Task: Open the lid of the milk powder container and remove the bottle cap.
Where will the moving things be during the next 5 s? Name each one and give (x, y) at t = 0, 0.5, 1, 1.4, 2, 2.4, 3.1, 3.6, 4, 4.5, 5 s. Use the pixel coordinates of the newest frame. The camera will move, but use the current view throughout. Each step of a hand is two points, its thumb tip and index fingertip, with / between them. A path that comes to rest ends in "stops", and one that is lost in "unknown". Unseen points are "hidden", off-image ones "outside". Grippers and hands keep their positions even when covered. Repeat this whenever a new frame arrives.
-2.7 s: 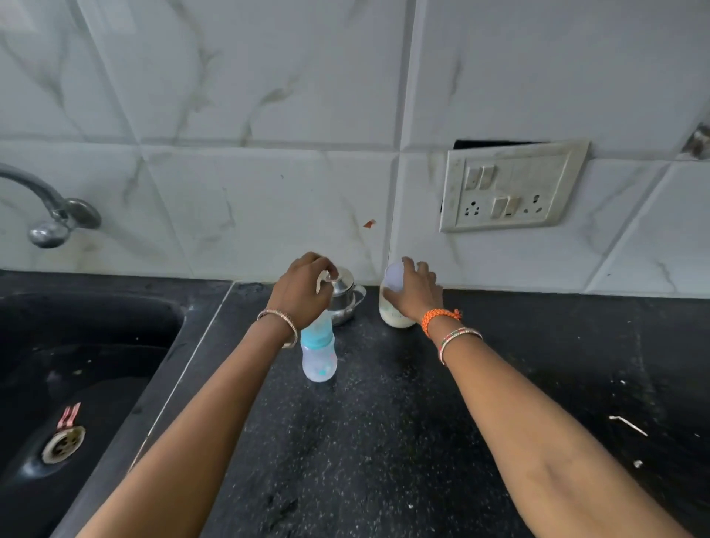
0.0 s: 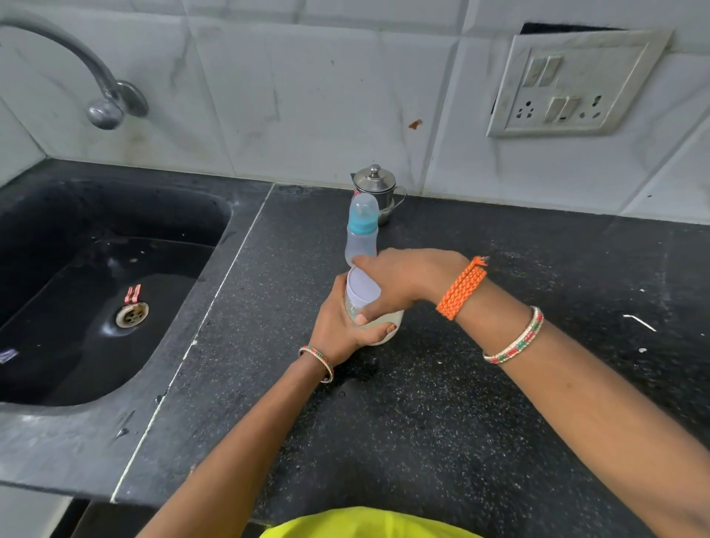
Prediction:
clear milk powder jar: (375, 318) (377, 317) (376, 316) (398, 293) (448, 266) stops
lavender jar lid: hidden hidden (367, 285) (411, 250) (475, 231) (435, 326) (432, 337) stops
translucent baby bottle: (361, 246) (361, 246) (361, 246) (361, 246) (361, 246) (361, 246) (361, 246) (331, 280) (324, 319) stops
clear dome bottle cap: (364, 207) (364, 207) (364, 207) (364, 207) (364, 207) (364, 207) (364, 207) (337, 239) (320, 280) (340, 236) (366, 269)
blue bottle ring with nipple: (363, 224) (363, 224) (363, 224) (363, 224) (363, 224) (363, 224) (363, 224) (336, 252) (319, 296) (325, 284) (323, 285)
left hand: (395, 326)/(362, 273) (395, 325)/(361, 271) (396, 325)/(360, 267) (419, 310)/(388, 262) (464, 288)/(427, 229) (387, 301)/(379, 269) (349, 260)/(344, 234) (353, 275)/(321, 237) (340, 308)/(318, 276) stops

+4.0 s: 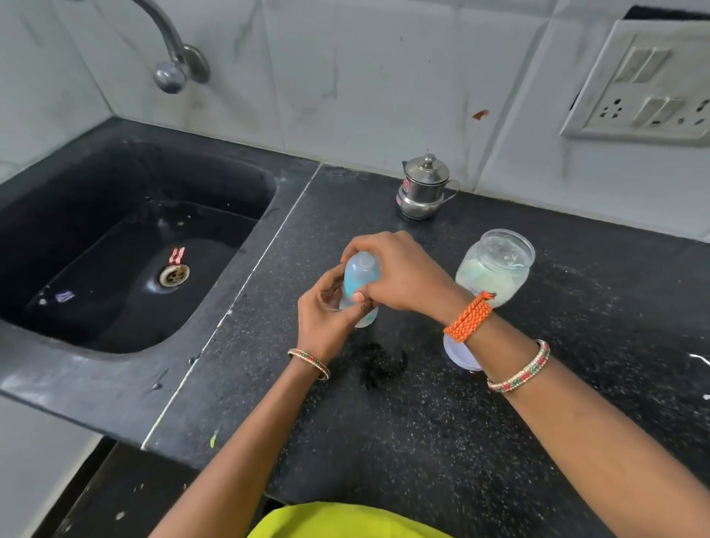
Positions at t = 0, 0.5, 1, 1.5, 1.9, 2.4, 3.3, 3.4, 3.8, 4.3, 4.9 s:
translucent baby bottle: (358, 308) (362, 307) (360, 306) (354, 304) (360, 310) (362, 307) (360, 307) (360, 305) (361, 303) (362, 296) (363, 294)
clear dome bottle cap: (362, 270) (388, 226) (407, 263) (417, 259) stops
blue bottle ring with nipple: (357, 285) (364, 273) (363, 274) (363, 272) (361, 276) (364, 276) (364, 275) (364, 274) (364, 271) (375, 239) (369, 254)
left hand: (377, 301)/(358, 265) (378, 298)/(363, 264) (377, 300)/(360, 263) (376, 312)/(363, 270) (374, 312)/(364, 276) (374, 315)/(367, 277) (370, 315)/(362, 277) (370, 315)/(361, 276) (372, 316)/(363, 279) (372, 320)/(362, 280) (379, 322)/(364, 272)
right hand: (353, 295)/(345, 261) (377, 238)/(388, 202) (406, 273)/(413, 239) (337, 284)/(369, 262) (345, 295)/(358, 265) (363, 284)/(368, 256) (344, 291)/(376, 251) (354, 288)/(370, 237) (354, 281)/(376, 237) (379, 250)/(382, 213) (420, 225)/(411, 204)

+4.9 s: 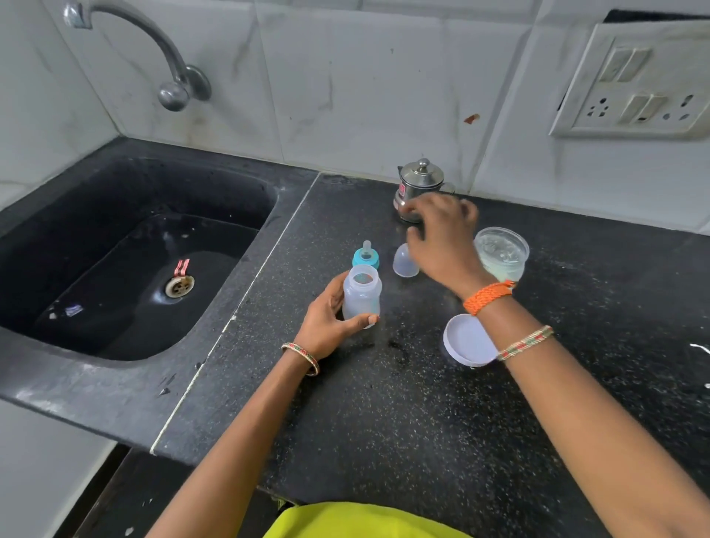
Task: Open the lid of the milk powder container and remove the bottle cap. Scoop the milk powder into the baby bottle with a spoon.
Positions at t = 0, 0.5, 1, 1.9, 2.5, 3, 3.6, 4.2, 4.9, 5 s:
left hand: (378, 322)/(361, 274) (445, 278)/(441, 230) (456, 278)/(453, 236) (460, 294)/(449, 247) (441, 298)/(455, 264) (443, 300)/(455, 265) (443, 301)/(454, 264) (443, 300)/(456, 263) (438, 290)/(451, 254) (441, 291)/(453, 254)
right hand: (414, 227)/(404, 207) (505, 254)/(520, 258) (492, 259)/(508, 245) (508, 235)/(514, 220) (489, 254)/(494, 246) (486, 238)/(494, 228) (500, 236)/(515, 246) (515, 238)/(519, 254) stops

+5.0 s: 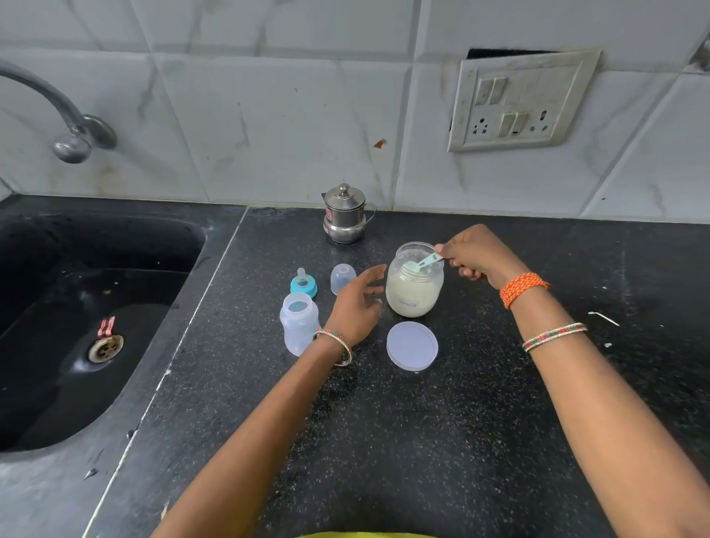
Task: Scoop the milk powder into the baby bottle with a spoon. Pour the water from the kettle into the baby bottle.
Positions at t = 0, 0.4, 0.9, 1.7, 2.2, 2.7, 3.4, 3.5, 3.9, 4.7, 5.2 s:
mint green measuring spoon: (425, 262) (427, 262) (432, 238) (314, 285) (308, 300) (312, 300) (311, 299) (311, 300) (377, 250) (414, 283) (414, 283)
left hand: (377, 304)/(382, 267) (364, 293)/(374, 255) (331, 267)/(339, 225) (292, 346)/(269, 303) (315, 335)/(292, 301) (316, 335)/(292, 301) (316, 339)/(294, 307) (316, 339)/(294, 307) (318, 350)/(271, 298) (388, 275)/(387, 274) (355, 193)/(355, 202)
right hand: (435, 247)/(438, 257) (436, 246)/(438, 255) (452, 224)/(452, 235) (321, 264)/(326, 277) (328, 321)/(313, 305) (335, 312)/(322, 303) (342, 302)/(325, 297) (342, 301)/(324, 295) (408, 257)/(399, 251) (428, 256)/(429, 256) (413, 200)/(405, 201)

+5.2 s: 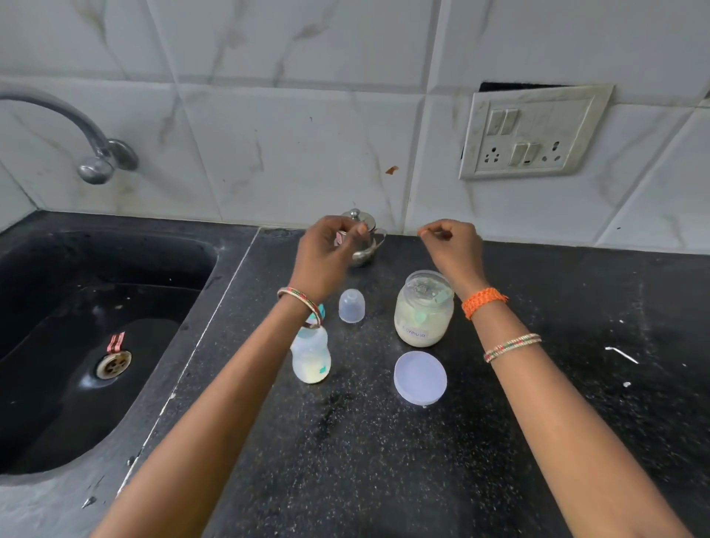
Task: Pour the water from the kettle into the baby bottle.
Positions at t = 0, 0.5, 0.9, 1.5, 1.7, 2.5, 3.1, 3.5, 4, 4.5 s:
small steel kettle: (358, 237) (354, 238) (355, 233) (357, 290) (356, 303) (356, 303) (362, 291) (364, 287) (366, 285) (368, 282)
left hand: (366, 226)/(366, 235) (309, 229)/(318, 223) (290, 248)/(298, 237) (306, 337)/(297, 304) (316, 362)/(298, 318) (316, 373)/(302, 338) (318, 383)/(293, 330) (317, 383)/(285, 326) (318, 380)/(285, 326) (319, 383)/(301, 343)
right hand: (424, 231)/(416, 232) (377, 238)/(379, 241) (380, 225)/(382, 234) (386, 257)/(382, 250) (381, 267)/(375, 261) (376, 262)/(364, 261) (378, 249)/(369, 244) (379, 243)/(370, 236) (382, 240)/(373, 237) (381, 237)/(376, 231)

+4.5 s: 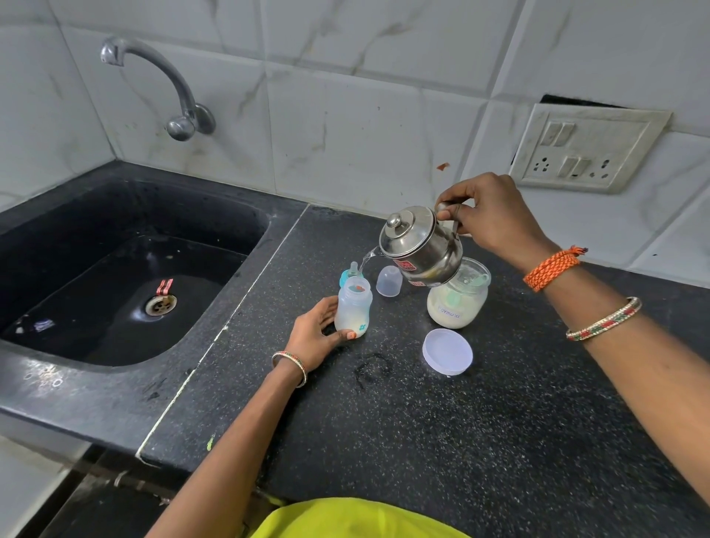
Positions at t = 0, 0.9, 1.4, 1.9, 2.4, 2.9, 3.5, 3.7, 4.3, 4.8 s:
small steel kettle: (422, 246) (429, 239) (428, 238) (427, 240) (424, 246) (408, 264) (408, 270) (406, 276) (409, 272) (409, 270)
right hand: (441, 207)/(437, 201) (451, 197)/(444, 194) (450, 196)/(444, 192) (451, 196)/(445, 194) (451, 205)/(445, 198) (431, 226)/(423, 224) (429, 233)/(421, 229) (430, 240)/(421, 237) (433, 234)/(425, 230) (434, 233)/(425, 228)

